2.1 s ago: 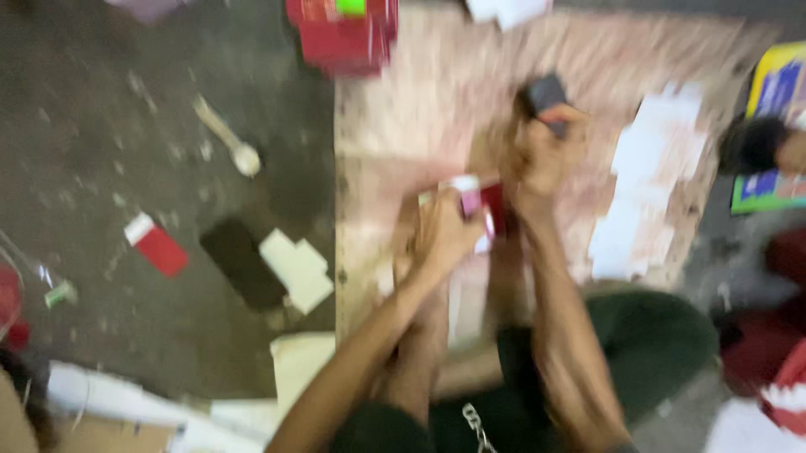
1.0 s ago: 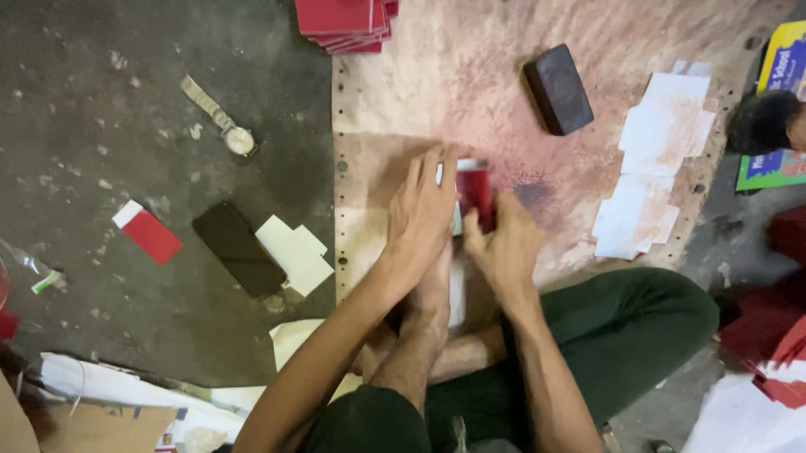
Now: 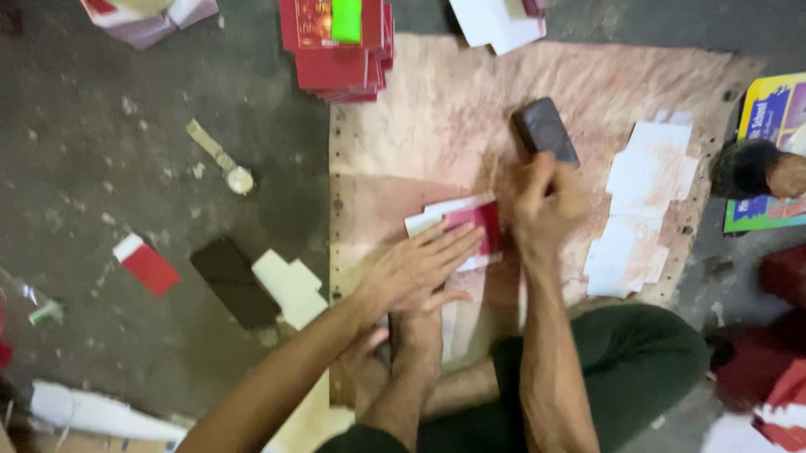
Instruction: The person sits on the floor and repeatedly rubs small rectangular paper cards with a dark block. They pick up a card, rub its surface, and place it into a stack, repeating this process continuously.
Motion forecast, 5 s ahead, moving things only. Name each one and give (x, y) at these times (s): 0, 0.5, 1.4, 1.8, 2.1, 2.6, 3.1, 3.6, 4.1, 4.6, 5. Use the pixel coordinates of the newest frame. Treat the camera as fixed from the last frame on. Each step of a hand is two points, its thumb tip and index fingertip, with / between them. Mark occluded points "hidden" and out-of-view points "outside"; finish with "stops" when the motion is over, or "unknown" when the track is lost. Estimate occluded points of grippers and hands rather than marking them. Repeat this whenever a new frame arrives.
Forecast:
dark rectangular block: (545, 133) (499, 205) (482, 212) (493, 192) (571, 170) stops
bundle of red and white cards: (458, 233) (457, 217) (450, 235) (450, 235) (458, 226) (521, 16) (529, 35) stops
bundle of red and white cards: (334, 30) (334, 30) (334, 30) (334, 30) (334, 30) (334, 30) outside (322, 36) (473, 280) (442, 326) (442, 318)
left hand: (474, 287)/(485, 222) (466, 282)/(469, 233) (453, 274)/(452, 229) (461, 251)/(435, 201) (501, 243)/(465, 198) (313, 47)/(271, 22) (325, 45)/(289, 28) (301, 80)/(279, 62) (443, 278)/(428, 221) (415, 285)/(418, 269) (395, 310)/(427, 281)
right hand: (547, 135)/(544, 149) (500, 204)/(531, 183) (484, 203)/(510, 175) (482, 189)/(502, 156) (493, 237)/(516, 211) (547, 12)/outside (377, 114)/(400, 73) (389, 154)/(406, 107) (475, 269)/(462, 257) (477, 302)/(443, 238) (477, 293)/(463, 241)

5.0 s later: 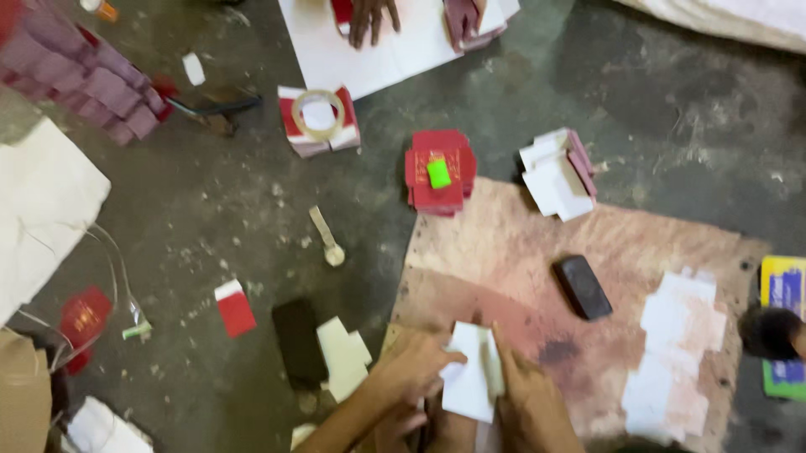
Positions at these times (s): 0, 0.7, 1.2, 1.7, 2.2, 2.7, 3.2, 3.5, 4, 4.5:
bundle of red and white cards: (471, 371) (518, 299) (493, 327) (504, 314) (506, 316) (507, 301) (504, 313) (488, 297) (493, 284) (513, 308)
left hand: (427, 369)/(461, 349) (495, 352)/(502, 314) (478, 313)/(470, 303) (500, 338)/(519, 316) (500, 352)/(531, 320) (504, 345)/(532, 312) (493, 349)/(521, 322) (507, 403)/(522, 341) (503, 384)/(514, 330) (519, 347)/(534, 287)
right hand: (505, 371)/(499, 317) (537, 321)/(546, 319) (486, 329)/(490, 316) (518, 332)/(522, 307) (544, 335)/(532, 325) (551, 322)/(546, 321) (556, 295)/(551, 305) (574, 279)/(561, 292) (542, 297)/(542, 289) (513, 345)/(535, 318)

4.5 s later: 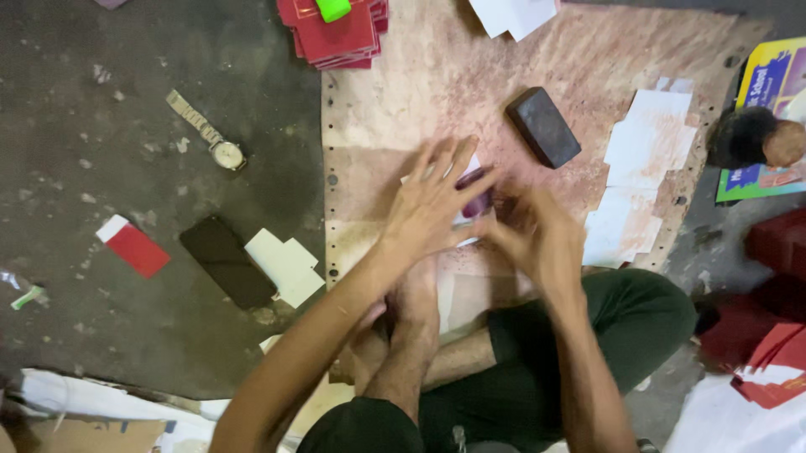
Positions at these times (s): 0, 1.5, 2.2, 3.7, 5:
dark rectangular block: (544, 127) (483, 188) (562, 124) stops
bundle of red and white cards: (463, 199) (449, 199) (454, 201) (484, 206) (431, 253)
left hand: (475, 237)/(486, 166) (453, 253)/(436, 181) (451, 222)/(438, 187) (446, 210)/(454, 198) (400, 282)/(425, 246)
right hand: (468, 236)/(490, 202) (473, 182)/(501, 156) (509, 166)/(529, 147) (502, 227)/(508, 204) (459, 297)/(465, 214)

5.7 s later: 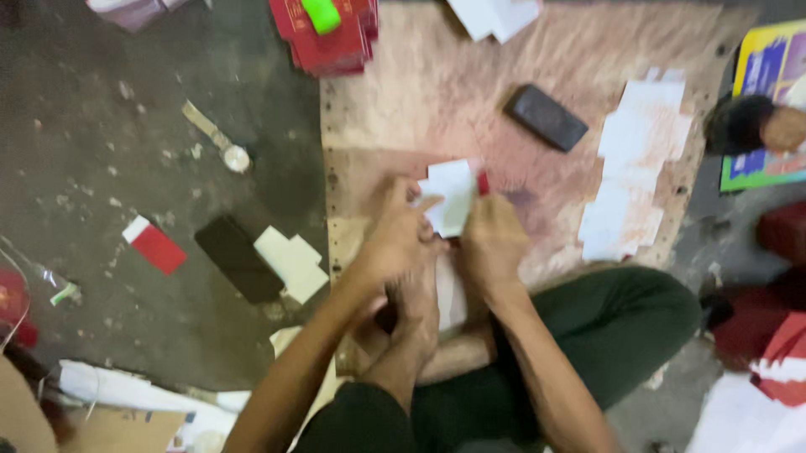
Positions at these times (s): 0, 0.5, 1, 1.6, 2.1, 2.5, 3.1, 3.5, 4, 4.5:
dark rectangular block: (547, 117) (547, 117) (547, 117) (547, 117) (547, 117) (547, 117) (547, 117) (547, 117) (547, 117) (522, 115)
bundle of red and white cards: (452, 198) (444, 226) (438, 209) (449, 200) (457, 205) (455, 182) (466, 205) (445, 204) stops
left hand: (445, 256)/(442, 212) (431, 225)/(423, 217) (444, 225)/(433, 204) (469, 217)/(439, 190) (476, 193)/(444, 165) (469, 193)/(442, 165) (461, 204)/(451, 173) (451, 274)/(471, 218) (453, 272)/(468, 210) (457, 264)/(462, 208)
right hand: (476, 222)/(481, 216) (436, 241)/(440, 226) (451, 238)/(452, 200) (510, 175)/(513, 148) (562, 113)/(570, 111) (524, 148)/(529, 147) (488, 213)/(493, 217) (465, 220)/(484, 205) (477, 185)/(492, 181) (506, 118)/(555, 69)

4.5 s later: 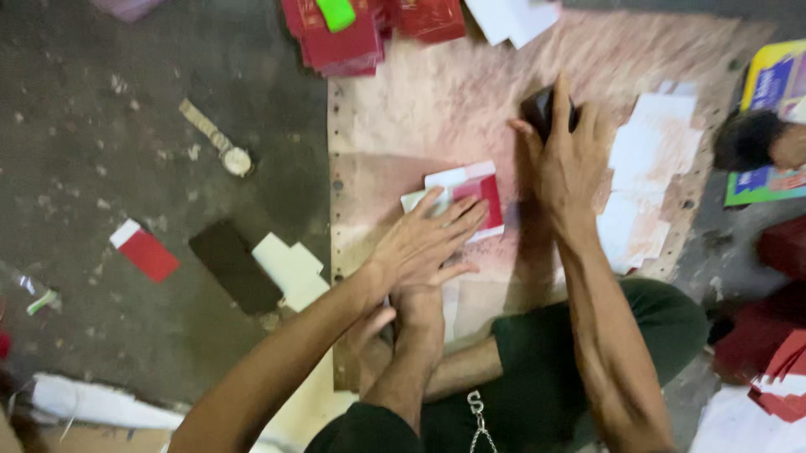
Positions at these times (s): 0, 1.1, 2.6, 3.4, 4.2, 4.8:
dark rectangular block: (554, 116) (506, 203) (575, 120) stops
bundle of red and white cards: (460, 203) (459, 209) (457, 251) (452, 247) (465, 213) (459, 219)
left hand: (469, 266)/(477, 208) (465, 276)/(460, 233) (430, 272)/(438, 248) (415, 272)/(445, 239) (466, 208)/(458, 172) (448, 223)/(444, 214)
right hand: (537, 117)/(597, 69) (505, 199)/(538, 175) (489, 252)/(519, 189) (478, 280)/(516, 217) (472, 227)/(477, 214) (468, 235)/(470, 204)

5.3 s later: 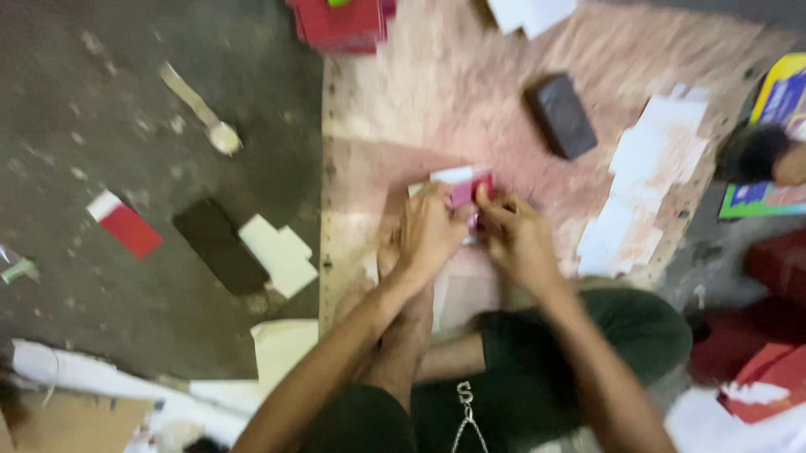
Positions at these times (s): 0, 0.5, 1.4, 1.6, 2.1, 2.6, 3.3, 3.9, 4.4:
dark rectangular block: (560, 116) (560, 116) (560, 116) (560, 116) (560, 116) (560, 116) (501, 185) (497, 197) (485, 204)
bundle of red and white cards: (456, 204) (453, 215) (462, 212) (463, 192) (455, 215) (444, 208) (451, 208) (449, 219) (460, 193)
left hand: (470, 210)/(453, 199) (466, 208)/(454, 185) (473, 192)/(457, 164) (458, 198)/(445, 167) (450, 283)/(474, 218) (457, 278)/(473, 220) (461, 265)/(466, 213) (455, 263)/(459, 211) (449, 252)/(439, 209)
right hand: (485, 220)/(473, 182) (522, 172)/(544, 150) (564, 153)/(541, 162) (485, 197)/(491, 197) (503, 218)/(538, 206) (503, 186)/(521, 185) (498, 188)/(517, 161) (491, 187)/(504, 162) (475, 224)/(489, 197)

